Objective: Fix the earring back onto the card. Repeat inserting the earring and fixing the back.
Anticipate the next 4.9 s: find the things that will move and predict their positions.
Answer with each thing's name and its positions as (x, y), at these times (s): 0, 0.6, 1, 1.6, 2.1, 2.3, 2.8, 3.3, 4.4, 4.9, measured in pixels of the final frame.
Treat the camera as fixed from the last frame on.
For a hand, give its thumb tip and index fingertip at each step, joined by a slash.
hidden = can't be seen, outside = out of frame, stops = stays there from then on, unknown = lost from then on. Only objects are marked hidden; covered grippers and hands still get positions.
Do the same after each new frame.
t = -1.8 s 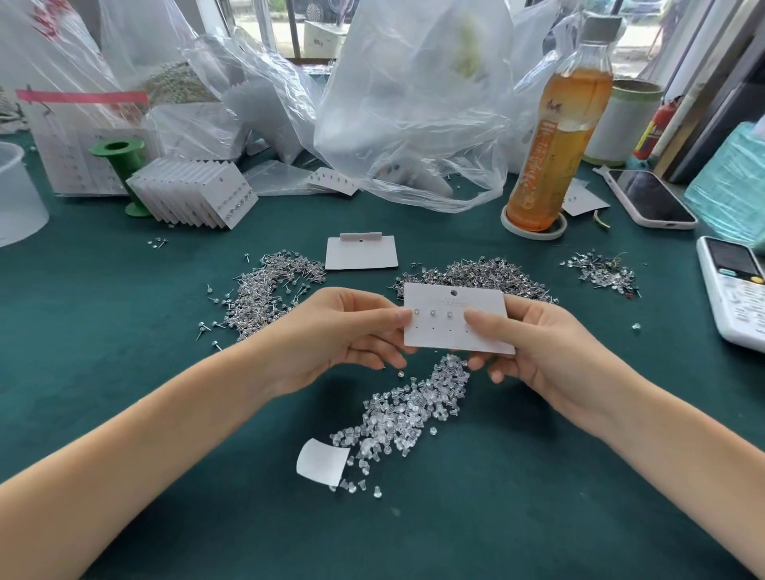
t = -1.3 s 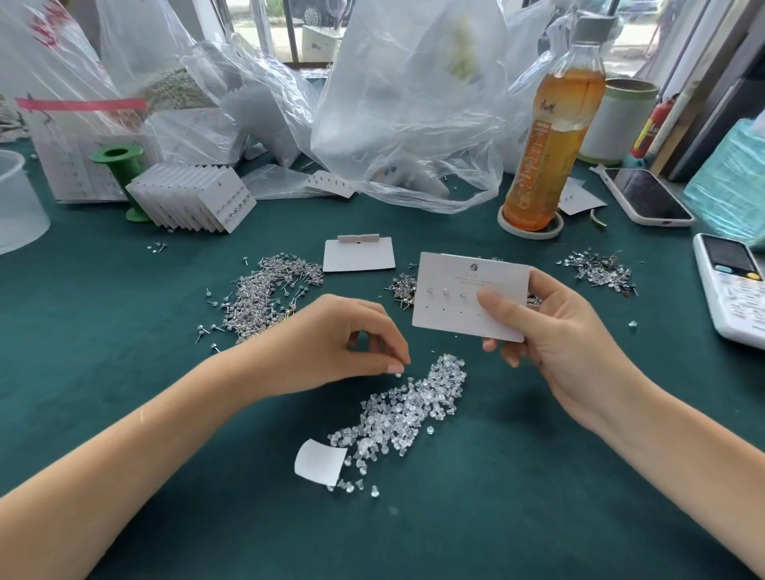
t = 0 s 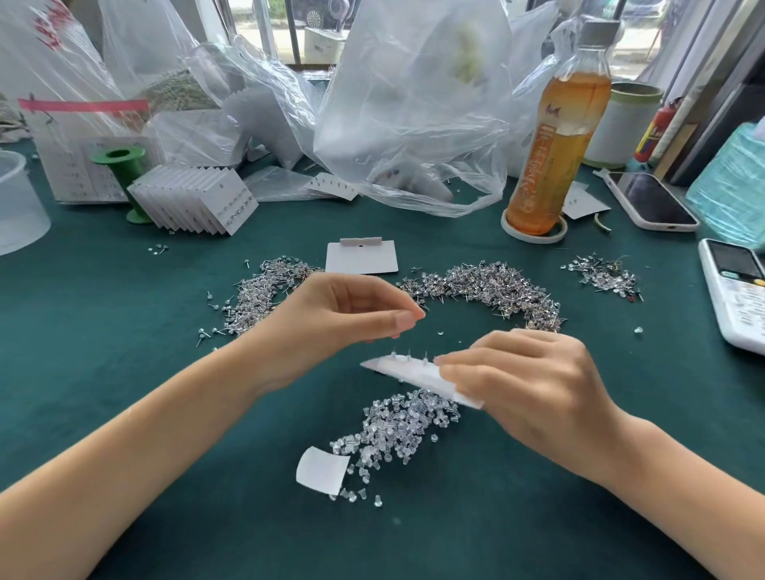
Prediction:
white earring display card: (421, 377) (414, 399) (412, 400) (414, 403) (409, 408) (411, 377) (435, 334) (368, 277) (276, 276) (276, 295)
clear plastic earring back: (418, 318) (431, 371) (429, 373) (430, 373) (429, 381) hidden hidden hidden hidden hidden
left hand: (412, 323)/(423, 318) (428, 365)/(435, 366) (423, 375)/(435, 373) (428, 376)/(435, 363) (425, 389)/(437, 374) (428, 340)/(442, 331) (448, 376)/(447, 281) (384, 312)/(368, 240) (293, 303)/(272, 230) (294, 327)/(278, 248)
right hand: (464, 353)/(451, 377) (447, 363)/(445, 379) (439, 365)/(436, 379) (434, 378)/(417, 379) (441, 370)/(418, 391) (440, 358)/(421, 360) (443, 334)/(432, 310) (436, 299)/(434, 306) (294, 332)/(300, 322) (321, 322)/(313, 322)

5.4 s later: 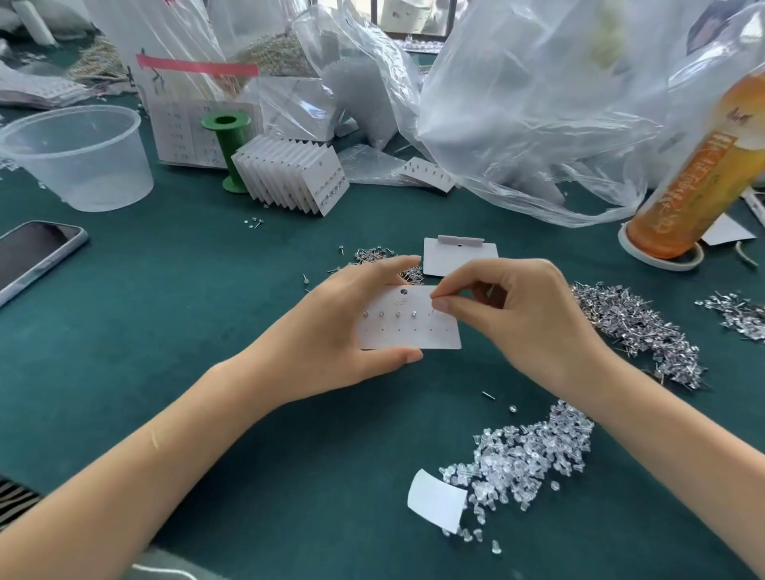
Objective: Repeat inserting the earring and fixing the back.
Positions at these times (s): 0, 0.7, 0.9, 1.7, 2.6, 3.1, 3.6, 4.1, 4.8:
white earring display card: (409, 318) (405, 308) (384, 289) (389, 299) (402, 310) (472, 340) (576, 336) (633, 335) (633, 343)
small silver stud earring: (433, 300) (427, 304) (403, 284) (408, 293) (426, 306) (500, 338) (598, 343) hidden hidden
small silver stud earring: hidden hidden hidden (431, 305) (445, 297) (515, 329) hidden hidden hidden
left hand: (421, 355)/(419, 257) (418, 345)/(411, 248) (402, 324)/(386, 231) (405, 335)/(396, 237) (416, 348)/(413, 243) (489, 385)/(495, 261) (574, 397)/(565, 243) (548, 402)/(555, 397) (548, 405)/(565, 409)
right hand: (430, 302)/(431, 301) (428, 300)/(424, 294) (422, 330)/(434, 334) (426, 308)/(430, 312) (441, 303)/(443, 302) (510, 337)/(497, 346) (614, 351)/(607, 342) (661, 345)/(674, 345) (673, 356)/(668, 351)

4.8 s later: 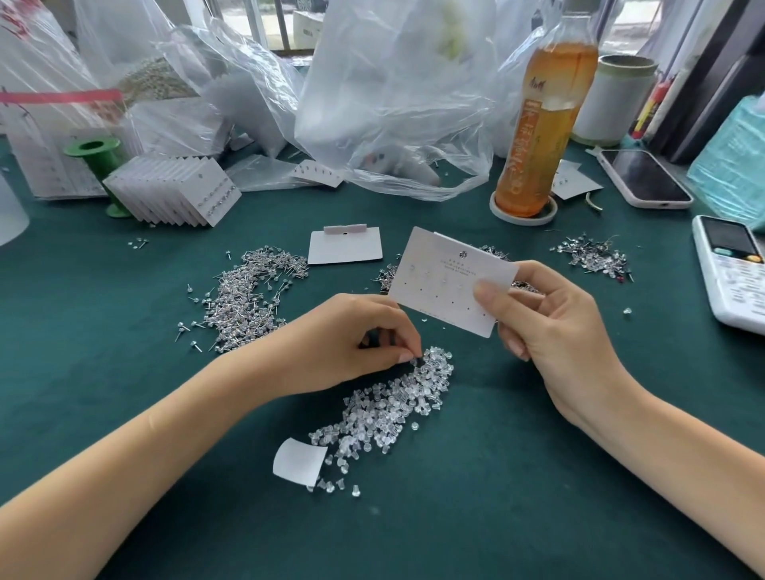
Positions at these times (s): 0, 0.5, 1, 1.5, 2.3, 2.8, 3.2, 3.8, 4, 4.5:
white earring display card: (452, 282) (448, 287) (426, 326) (405, 373) (402, 376) (404, 377) (402, 378) (403, 378) (402, 379) (400, 386)
clear plastic earring back: (415, 360) (416, 356) (388, 295) (425, 348) (423, 348) (424, 350) (423, 350) (422, 350) (423, 350) (421, 358)
left hand: (410, 355)/(424, 356) (413, 355)/(418, 357) (389, 300)/(395, 300) (426, 343)/(428, 348) (424, 346)/(426, 350) (424, 347)/(425, 353) (424, 345)/(423, 352) (423, 345)/(422, 353) (423, 347)/(422, 356) (418, 361)/(418, 366)
right hand: (479, 286)/(481, 283) (476, 291)/(479, 289) (454, 325)/(462, 323) (445, 347)/(433, 359) (447, 350)/(433, 362) stops

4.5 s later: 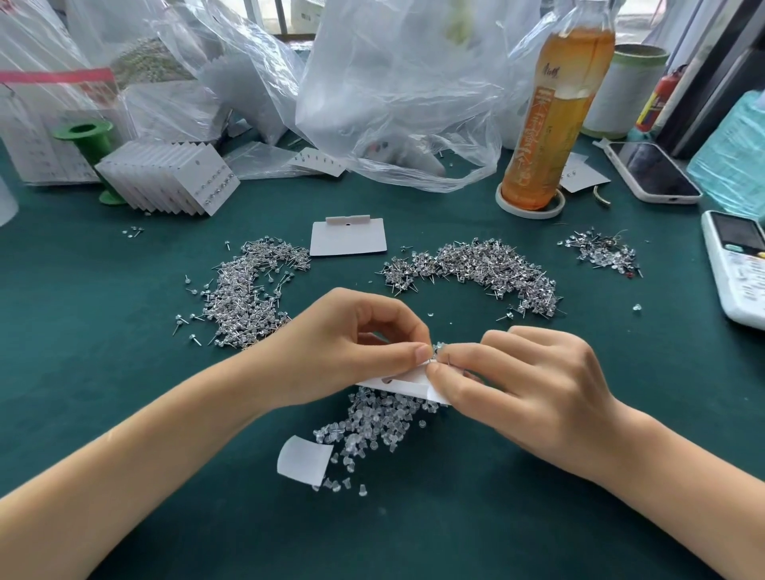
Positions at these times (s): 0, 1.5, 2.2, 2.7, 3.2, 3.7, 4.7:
white earring display card: (408, 384) (411, 368) (474, 269) (461, 284) (390, 390) (388, 397) (390, 397)
small silver stud earring: hidden hidden (477, 277) (466, 292) hidden hidden hidden
clear plastic earring back: hidden hidden (428, 357) (419, 340) (439, 348) (436, 357) (436, 360)
left hand: (427, 358)/(427, 363) (432, 333)/(435, 340) (425, 358)/(431, 353) (414, 343)/(416, 340) (442, 350)/(439, 351) (436, 362)/(437, 367) (439, 365)/(436, 366)
right hand: (457, 350)/(442, 364) (451, 340)/(439, 355) (492, 282)/(519, 298) (488, 291)/(506, 300) (440, 355)/(435, 371) (439, 357)/(432, 372) (443, 362)/(433, 375)

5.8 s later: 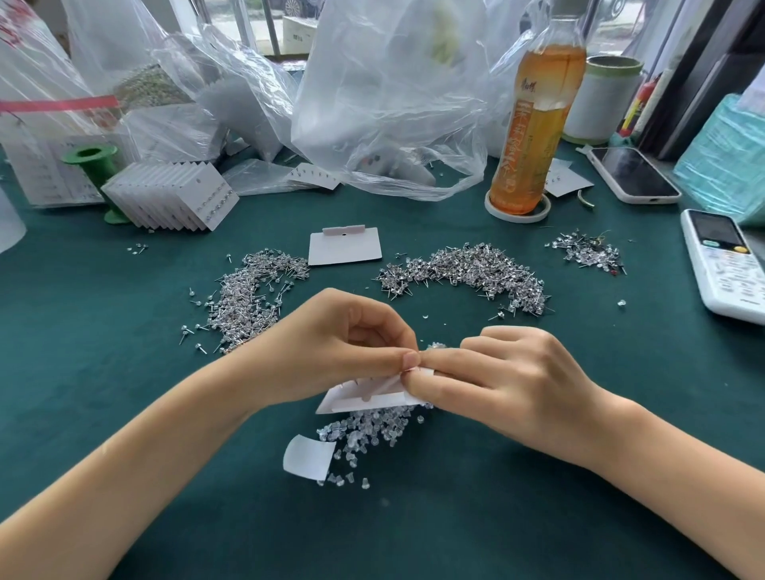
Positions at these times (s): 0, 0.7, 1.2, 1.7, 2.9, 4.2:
white earring display card: (377, 393) (373, 405) (368, 367) (402, 301) (346, 278) (372, 311)
small silver stud earring: hidden hidden hidden (427, 299) (363, 272) hidden
rhinestone stud earring: hidden hidden hidden hidden (412, 289) (345, 322)
clear plastic earring back: (417, 359) (417, 380) hidden hidden hidden hidden
left hand: (418, 363)/(416, 365) (418, 382)/(420, 377) (396, 285)/(397, 301) (397, 341)/(394, 251) (352, 310)/(327, 251) (371, 338)/(367, 289)
right hand: (433, 356)/(418, 370) (434, 362)/(414, 382) (430, 348)/(408, 357) (442, 299)/(435, 288) (416, 287)/(409, 285) (364, 323)/(352, 323)

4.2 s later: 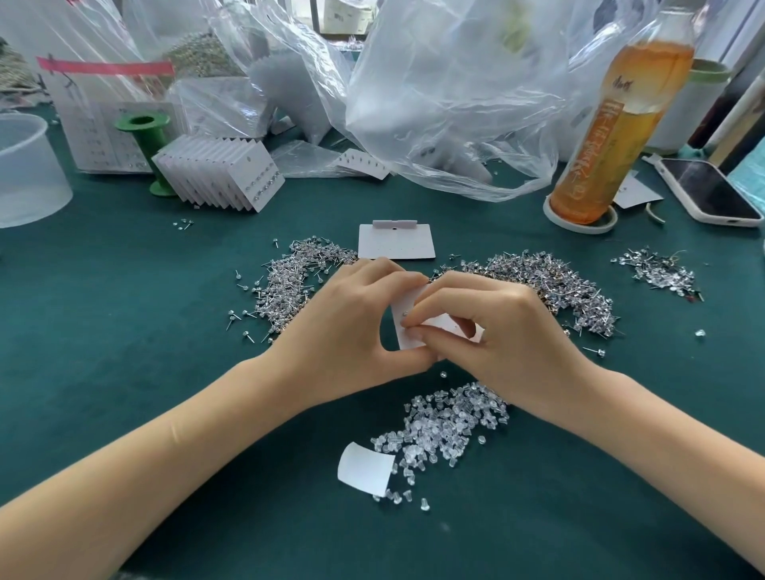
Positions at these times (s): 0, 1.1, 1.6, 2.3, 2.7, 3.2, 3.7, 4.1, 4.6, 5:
white earring display card: (433, 317) (404, 280) (410, 285) (433, 303) (435, 300) (420, 266) (433, 266) (440, 270) (446, 273) (458, 265)
small silver stud earring: hidden (424, 272) (431, 280) (449, 289) (460, 294) (441, 256) (454, 254) (460, 258) (465, 261) hidden
small silver stud earring: hidden (436, 270) (444, 277) (463, 287) (474, 293) (454, 252) (470, 249) (475, 251) (480, 254) hidden
rhinestone stud earring: (405, 326) (377, 293) (381, 301) (403, 319) (402, 316) (388, 291) (399, 300) hidden hidden hidden
rhinestone stud earring: hidden (460, 295) (465, 265) (421, 307) (419, 311) (404, 284) (416, 289) hidden hidden hidden
left hand: (431, 347)/(427, 292) (413, 312)/(384, 248) (420, 319)/(395, 254) (444, 340)/(426, 268) (441, 333)/(422, 266) (431, 300)/(398, 234) (431, 299)/(403, 231) (434, 303)/(405, 236) (437, 311)/(408, 239) (448, 319)/(415, 222)
right hand: (424, 329)/(413, 328) (457, 294)/(464, 291) (460, 272)/(465, 272) (419, 310)/(415, 300) (415, 317)/(409, 297) (419, 315)/(436, 319) (410, 305)/(413, 271) (406, 305)/(416, 275) (405, 309)/(416, 277) (423, 303)/(434, 278)

